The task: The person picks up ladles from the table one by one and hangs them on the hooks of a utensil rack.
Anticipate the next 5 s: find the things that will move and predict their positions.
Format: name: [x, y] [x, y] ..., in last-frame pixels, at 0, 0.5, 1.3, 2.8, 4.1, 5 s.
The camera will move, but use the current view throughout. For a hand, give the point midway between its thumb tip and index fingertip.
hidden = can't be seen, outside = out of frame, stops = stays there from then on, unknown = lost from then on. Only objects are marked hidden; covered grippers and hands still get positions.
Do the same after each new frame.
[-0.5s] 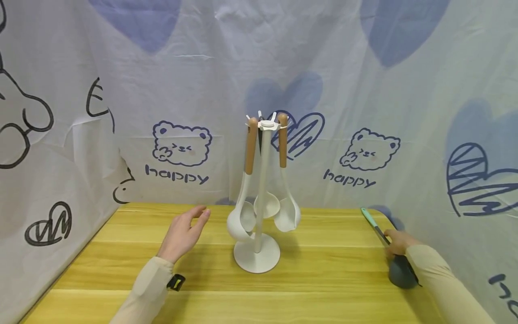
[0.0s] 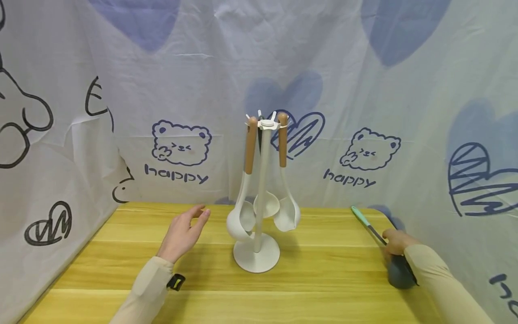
dark gray ladle with mint green handle: [379, 238] [372, 236] [355, 230] [336, 197] [324, 185] [315, 180]
left hand: [208, 205] [208, 203] [205, 184] [230, 161] [246, 135] [250, 119]

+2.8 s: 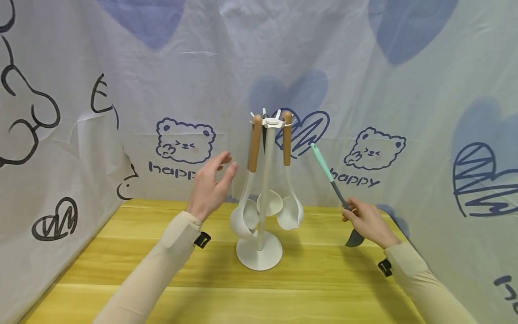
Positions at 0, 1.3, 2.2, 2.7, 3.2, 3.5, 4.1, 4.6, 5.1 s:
dark gray ladle with mint green handle: [340, 196] [328, 184] [318, 179] [317, 179] [315, 181] [312, 184] [307, 186] [300, 187] [297, 187]
left hand: [234, 160] [250, 133] [254, 117] [256, 118] [259, 117] stops
right hand: [336, 207] [321, 201] [314, 197] [314, 195] [312, 197] [310, 199] [302, 202] [295, 205] [292, 205]

